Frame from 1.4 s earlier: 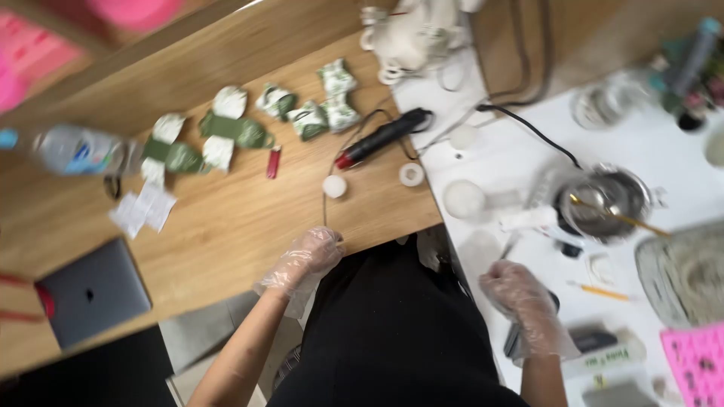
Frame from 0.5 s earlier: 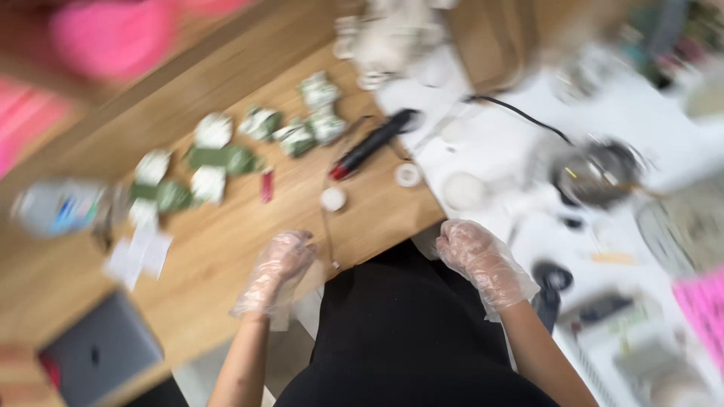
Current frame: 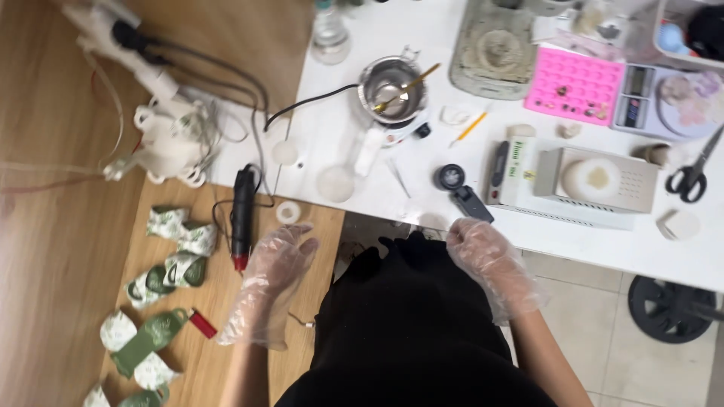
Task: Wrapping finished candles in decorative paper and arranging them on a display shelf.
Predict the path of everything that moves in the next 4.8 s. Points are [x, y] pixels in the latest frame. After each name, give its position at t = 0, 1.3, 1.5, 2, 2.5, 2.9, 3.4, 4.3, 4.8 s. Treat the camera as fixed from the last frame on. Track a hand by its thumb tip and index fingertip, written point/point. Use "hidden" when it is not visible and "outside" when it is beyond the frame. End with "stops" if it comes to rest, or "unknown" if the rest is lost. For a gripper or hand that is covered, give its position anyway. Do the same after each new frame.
round white silicone mold: [592, 180] [651, 177] [700, 190] outside [663, 204] [654, 200] [654, 200] hidden hidden
small white candle: [569, 130] [569, 130] [569, 130] [569, 130] [569, 130] [569, 130] hidden hidden [330, 258]
left hand: [316, 239]/[306, 224] [627, 188]/[638, 159] [685, 197]/[696, 169] [700, 211]/[723, 202] [720, 135]/[713, 127] [618, 107]/[607, 86] [547, 129]/[548, 129] [421, 254]/[419, 249] [272, 345]/[275, 339]
right hand: [455, 233]/[455, 235] [623, 198]/[653, 164] [666, 207]/[700, 184] [699, 230]/outside [638, 206]/[684, 206] [624, 209]/[681, 201] [647, 239]/[702, 235] [415, 251]/[393, 231] [328, 292]/[310, 276]

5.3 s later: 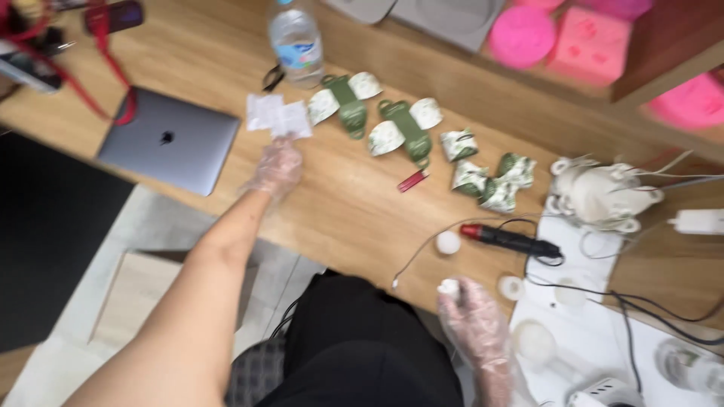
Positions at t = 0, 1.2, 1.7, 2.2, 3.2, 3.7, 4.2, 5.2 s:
small white candle: [449, 288] [452, 311] [469, 311] [480, 272] [507, 283] [521, 289] [532, 276] [541, 281]
printed wrapper bag: [292, 120] [288, 116] [327, 134] [487, 225] [517, 287] [510, 251] [530, 249] [518, 265]
left hand: [292, 163]/[293, 148] [310, 159]/[306, 154] [320, 151]/[325, 148] [418, 239]/[468, 252] [533, 291]/[540, 279] [528, 267]/[528, 256] [530, 264]/[521, 259] [533, 262]/[506, 256]
right hand: [443, 296]/[456, 281] [447, 322]/[460, 304] [462, 319]/[471, 304] [510, 256]/[488, 235] [530, 302]/[536, 293] [521, 281]/[525, 273] [539, 268]/[548, 265] [554, 276]/[548, 279]

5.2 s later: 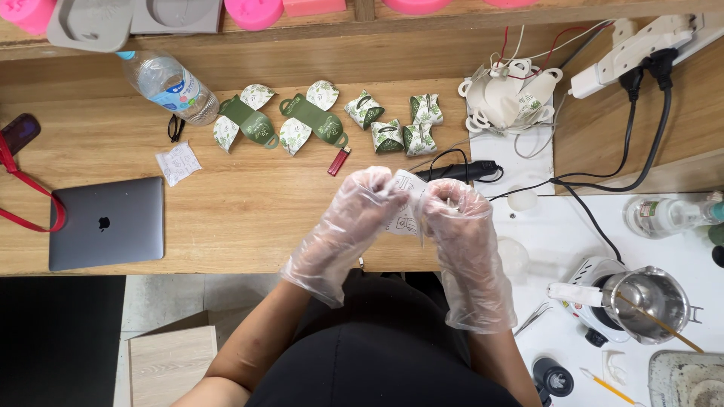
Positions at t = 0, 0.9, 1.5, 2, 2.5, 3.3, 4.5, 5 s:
printed wrapper bag: [406, 203] [389, 198] [396, 192] [393, 197] [392, 202] [400, 220] [408, 226] [415, 217]
left hand: [409, 195]/[386, 200] [374, 188]/[363, 171] [387, 189]/[368, 200] [384, 192]/[367, 203] [386, 193]/[370, 201] [389, 196]/[397, 202] [394, 282]/[421, 188] [395, 234]/[409, 179]
right hand: [425, 199]/[422, 205] [434, 206]/[431, 198] [434, 196]/[432, 196] [425, 209]/[424, 194] [435, 219]/[424, 198] [423, 274]/[393, 226] [415, 236]/[407, 239] [436, 226]/[416, 225]

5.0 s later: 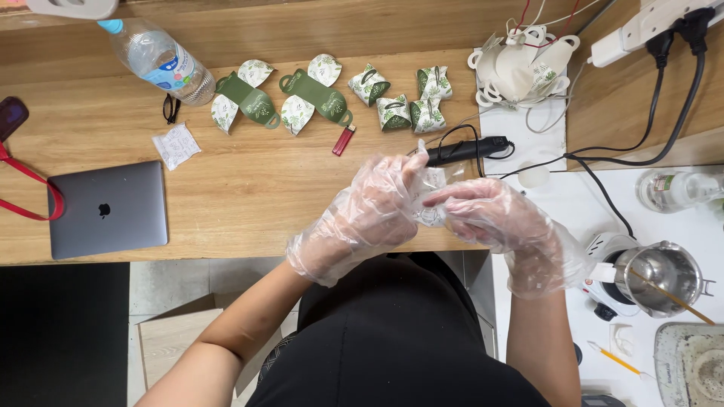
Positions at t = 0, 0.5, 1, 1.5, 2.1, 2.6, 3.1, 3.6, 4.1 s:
small white candle: hidden [491, 188] [475, 174] [423, 195] [426, 200] [422, 208] [414, 202] [431, 201] [435, 195]
printed wrapper bag: [428, 197] [418, 181] [426, 187] [425, 183] [433, 201] [431, 196] [419, 187] [433, 184] [436, 176]
left hand: [407, 215]/[422, 156] [417, 211]/[406, 151] [425, 224]/[421, 158] [432, 221]/[439, 160] [442, 215]/[431, 157] [421, 185]/[420, 187] [415, 175]/[406, 175] [413, 170]/[408, 185] [408, 169]/[405, 181]
right hand: [450, 206]/[428, 204] [493, 178]/[479, 151] [486, 168]/[492, 155] [447, 178]/[438, 185] [460, 189]/[448, 193] [472, 187]/[466, 167] [458, 176]/[449, 171] [459, 174]/[457, 173] [470, 171]/[472, 172]

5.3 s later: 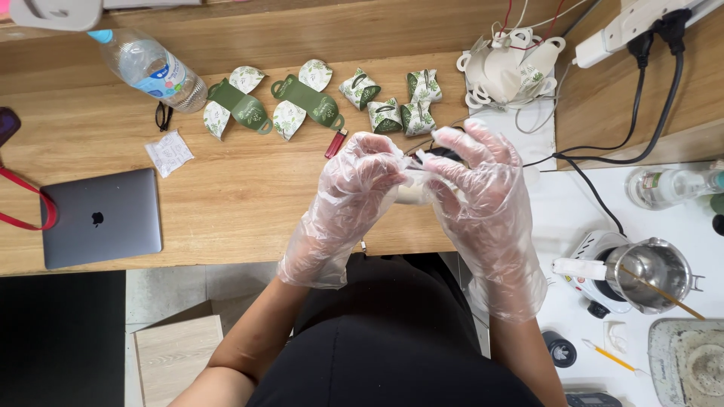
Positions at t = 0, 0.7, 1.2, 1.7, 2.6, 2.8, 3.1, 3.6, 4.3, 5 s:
small white candle: [412, 194] [396, 213] [377, 212] [381, 196] [403, 175] [403, 180] [404, 177] [406, 179] [419, 184] [421, 188]
printed wrapper bag: [414, 181] [402, 202] [385, 186] [384, 172] [390, 156] [390, 160] [389, 161] [390, 167] [399, 175] [419, 165]
left hand: [406, 178]/[402, 168] [400, 183]/[397, 177] [358, 149]/[367, 167] [358, 147]/[365, 170] [391, 194]/[394, 196] [395, 202]/[402, 200] [390, 193]/[398, 182] [388, 186]/[399, 161] [403, 197]/[411, 176] [402, 186]/[408, 183]
right hand: [429, 182]/[429, 164] [418, 190]/[417, 190] [406, 196]/[380, 182] [396, 200]/[392, 189] [420, 180]/[409, 191] [422, 183]/[413, 196] [417, 193]/[418, 191] [426, 184]/[418, 187] [404, 195]/[405, 179] [445, 205]/[438, 175]

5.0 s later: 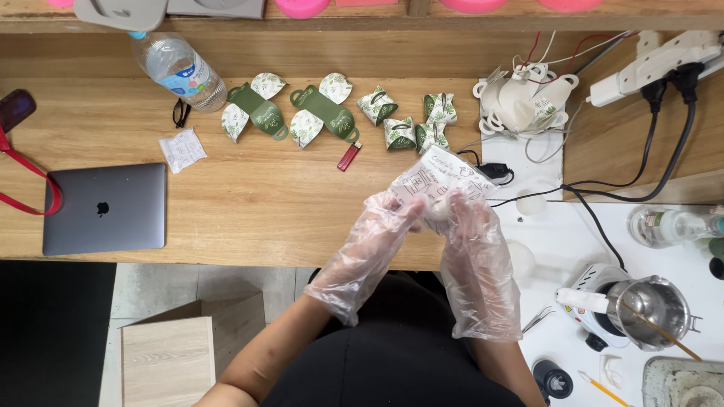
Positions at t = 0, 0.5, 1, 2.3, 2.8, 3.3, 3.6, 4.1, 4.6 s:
small white candle: [439, 209] [427, 209] [424, 207] hidden hidden hidden hidden hidden hidden
printed wrapper bag: [439, 187] [429, 189] [432, 186] [419, 197] [427, 190] [424, 190] [418, 189] [419, 184] [427, 192]
left hand: [423, 206]/[427, 203] [415, 196]/[423, 198] [415, 195]/[420, 192] [411, 207]/[420, 196] [402, 189]/[397, 186] [398, 188]/[380, 192] [389, 180]/[379, 185] [388, 175]/[381, 184] [403, 201]/[387, 190]
right hand: [460, 227]/[457, 198] [449, 190]/[440, 187] [445, 192]/[444, 182] [437, 206]/[434, 200] [442, 212]/[449, 192] [443, 206]/[448, 195] [444, 206]/[443, 197] [448, 200]/[455, 193] [451, 179]/[445, 180]

